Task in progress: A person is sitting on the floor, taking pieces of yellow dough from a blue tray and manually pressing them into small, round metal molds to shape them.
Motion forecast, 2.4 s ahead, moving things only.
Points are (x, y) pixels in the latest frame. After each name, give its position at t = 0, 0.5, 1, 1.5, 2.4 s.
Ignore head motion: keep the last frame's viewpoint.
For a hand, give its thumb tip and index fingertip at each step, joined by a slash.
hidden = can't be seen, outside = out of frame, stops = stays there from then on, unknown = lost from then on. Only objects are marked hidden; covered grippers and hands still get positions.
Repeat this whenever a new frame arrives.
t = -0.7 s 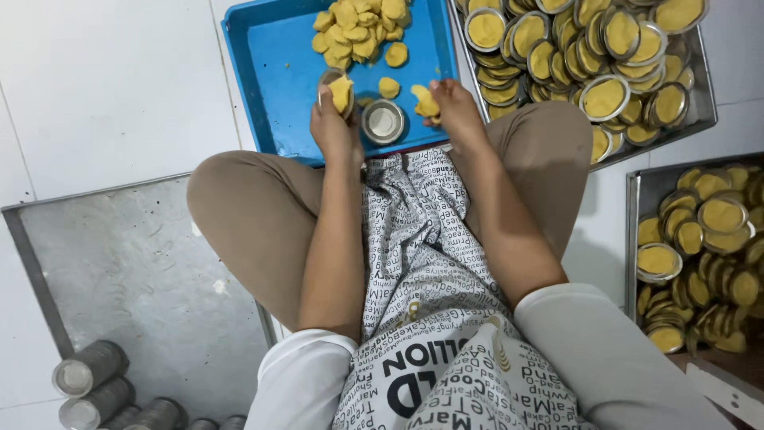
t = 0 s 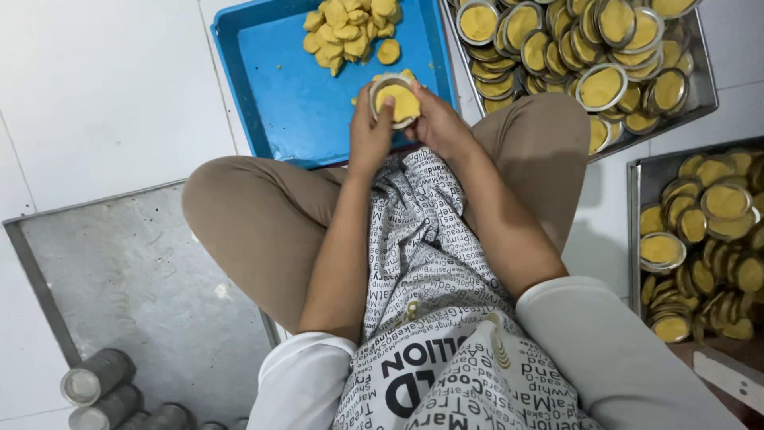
round metal mold: (395, 102) (399, 108) (415, 88) hidden hidden
flat yellow dough piece: (398, 103) (399, 109) (415, 88) hidden hidden
yellow dough scrap: hidden hidden hidden (403, 72) (417, 96)
small yellow dough lump: (381, 82) (381, 82) (381, 82) (381, 82) (373, 105)
left hand: (389, 92)/(382, 78) (397, 97)/(401, 78) (373, 90)/(379, 81) (361, 82)/(372, 83) (384, 97)/(380, 84)
right hand: (410, 81)/(395, 94) (406, 82)/(402, 107) (428, 73)/(426, 89) (479, 13)/(488, 2) (421, 97)/(413, 80)

